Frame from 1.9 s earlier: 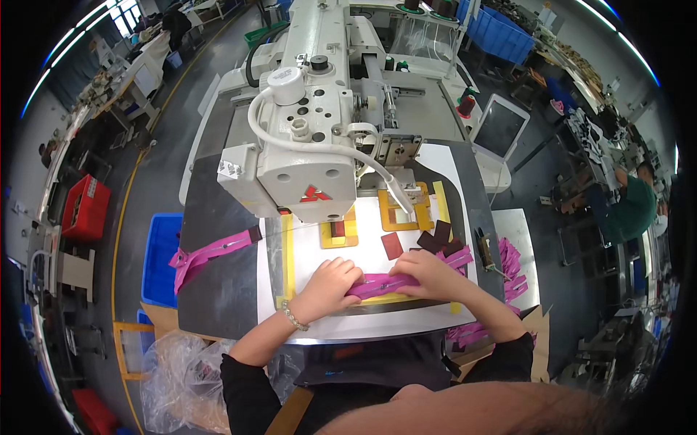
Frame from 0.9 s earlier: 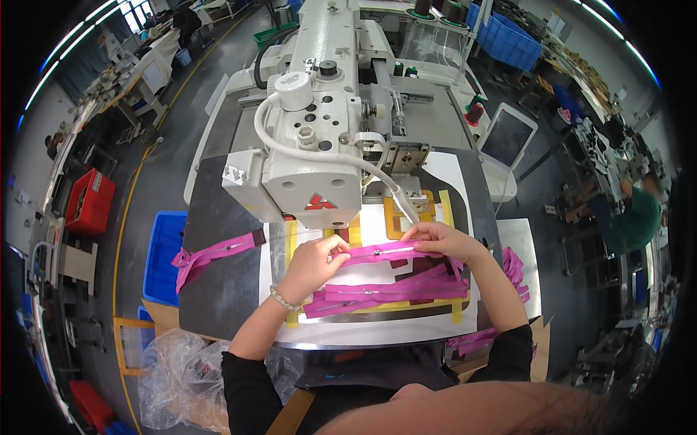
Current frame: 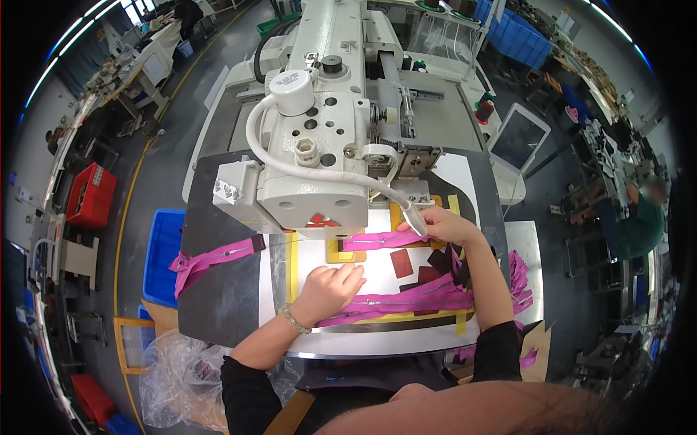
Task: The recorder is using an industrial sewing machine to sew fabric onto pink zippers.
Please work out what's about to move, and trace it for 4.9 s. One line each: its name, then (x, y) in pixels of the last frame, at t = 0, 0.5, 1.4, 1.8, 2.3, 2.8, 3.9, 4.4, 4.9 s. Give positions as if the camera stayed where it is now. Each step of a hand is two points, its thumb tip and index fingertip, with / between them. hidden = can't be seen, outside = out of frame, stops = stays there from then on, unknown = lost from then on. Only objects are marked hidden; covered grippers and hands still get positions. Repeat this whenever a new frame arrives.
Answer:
pink zipper: (394, 239) (397, 242) (411, 241) (438, 248) (443, 251) (444, 253) (450, 250) (441, 249) (444, 248)
left hand: (359, 283)/(357, 271) (358, 284)/(358, 272) (370, 292)/(371, 276) (369, 292)/(368, 278) (368, 292)/(367, 279) (367, 292)/(367, 279) (367, 297)/(368, 280) stops
right hand: (411, 232)/(400, 232) (394, 233)/(395, 215) (390, 253)/(379, 245) (392, 258)/(382, 249) (393, 257)/(380, 250) (394, 259)/(380, 249) (389, 262)/(375, 249) stops

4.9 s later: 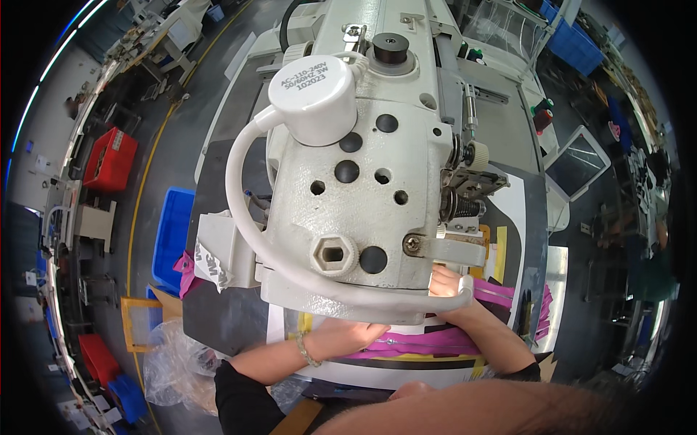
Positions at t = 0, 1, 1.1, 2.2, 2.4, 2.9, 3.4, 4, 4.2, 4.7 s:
pink zipper: (481, 289) (489, 291) (489, 291) (498, 293) (487, 291) (480, 288) (467, 283) (474, 286) (476, 287) (482, 289)
left hand: (384, 328)/(386, 309) (389, 328)/(399, 309) (392, 332)/(401, 309) (375, 326)/(388, 316) (373, 332)/(382, 317) (370, 333)/(379, 317) (363, 320)/(372, 311) (383, 324)/(389, 310) (377, 326)/(384, 313) (385, 324)/(391, 309)
right hand: (419, 296)/(403, 280) (418, 297)/(406, 280) (418, 297)/(407, 280) (425, 295)/(412, 279) (417, 299)/(403, 281) (392, 294)/(376, 282) (392, 289)/(378, 277) (392, 285)/(377, 277) (400, 297)/(372, 283) (417, 294)/(407, 277)

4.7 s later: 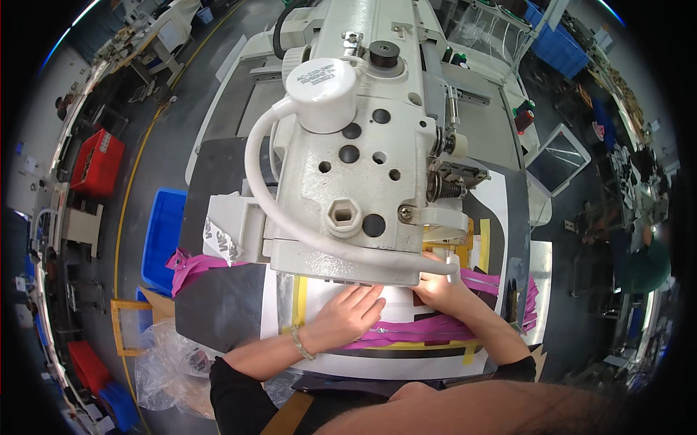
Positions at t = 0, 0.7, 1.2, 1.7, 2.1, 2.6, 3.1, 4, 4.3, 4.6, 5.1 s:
pink zipper: (468, 278) (479, 283) (473, 279) (468, 279) (467, 278) (474, 278) (481, 285) (455, 274) stops
left hand: (375, 316)/(380, 301) (375, 312)/(381, 298) (375, 319)/(374, 303) (376, 325)/(385, 304) (367, 320)/(378, 304) (366, 323)/(378, 304) (374, 310)/(378, 296) (356, 288)/(356, 270) (351, 285)/(358, 269) (348, 280)/(362, 266) (348, 281)/(366, 269)

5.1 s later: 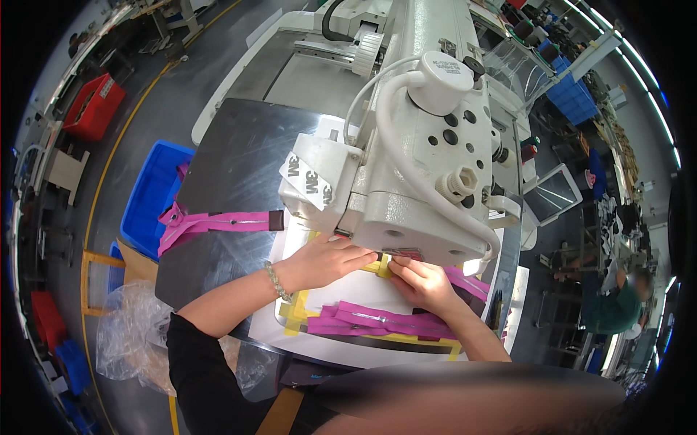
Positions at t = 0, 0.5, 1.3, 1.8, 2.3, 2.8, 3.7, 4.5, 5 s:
pink zipper: (453, 275) (444, 270) (439, 268) (437, 266) (439, 265) (440, 267) (437, 264) (448, 255) (447, 254)
left hand: (353, 266)/(373, 257) (356, 266)/(375, 256) (357, 268)/(365, 247) (354, 263)/(366, 246) (354, 259)/(366, 242) (350, 260)/(364, 243) (348, 261)/(361, 243) (344, 244)/(347, 221) (345, 244)/(351, 223)
right hand: (396, 278)/(393, 266) (386, 274)/(386, 254) (377, 268)/(381, 256) (376, 267)/(379, 253) (374, 265)/(379, 251) (376, 266)/(380, 255) (376, 268)/(378, 251) (376, 265)/(382, 254) (380, 265)/(387, 255)

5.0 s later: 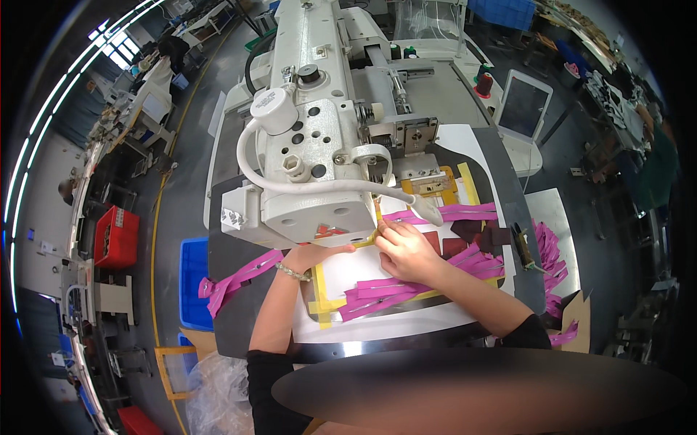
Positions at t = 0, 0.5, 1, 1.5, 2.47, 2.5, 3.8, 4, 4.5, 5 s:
pink zipper: (438, 214) (435, 230) (438, 229) (436, 236) (454, 257) (455, 254) (377, 328) (378, 326) (384, 321) (384, 317)
dark red-brown fabric tab: hidden (366, 243) (366, 243) (367, 243) (396, 270) (398, 264) (369, 291) (371, 290) (374, 283) (378, 280)
left hand: (351, 251)/(350, 232) (359, 265)/(342, 227) (369, 263)/(344, 232) (370, 266)/(351, 243) (375, 269)/(375, 248) (377, 269)/(377, 249) (359, 278)/(362, 282) (356, 274)/(360, 279) (355, 266)/(357, 271) (371, 286)/(364, 268)
right hand: (384, 253)/(382, 242) (389, 265)/(387, 250) (390, 207)/(394, 186) (402, 236)/(395, 229) (414, 271)/(415, 269) (419, 270)/(419, 268) (382, 319)/(377, 308) (384, 320)/(377, 302) (388, 312)/(381, 290) (388, 310)/(387, 282)

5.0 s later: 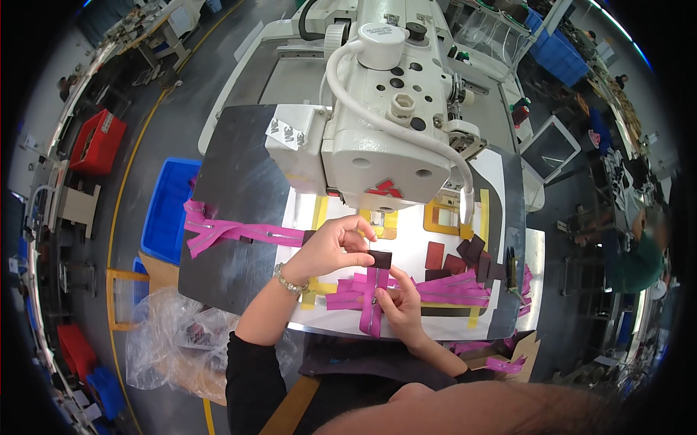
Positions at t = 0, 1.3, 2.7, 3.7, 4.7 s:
pink zipper: (372, 299) (251, 223) (233, 232) stops
dark red-brown fabric tab: (379, 260) hidden (290, 218) stops
dark red-brown fabric tab: (465, 250) (465, 250) (462, 247) (393, 256) (385, 255)
left hand: (371, 264)/(370, 243) (308, 227)/(295, 197) (356, 252)/(360, 252) (382, 266)/(391, 258) (382, 260)/(374, 258)
right hand: (376, 292)/(382, 264) (362, 315)/(358, 299) (463, 254)/(479, 235) (401, 249)/(401, 242) (386, 271)/(386, 253)

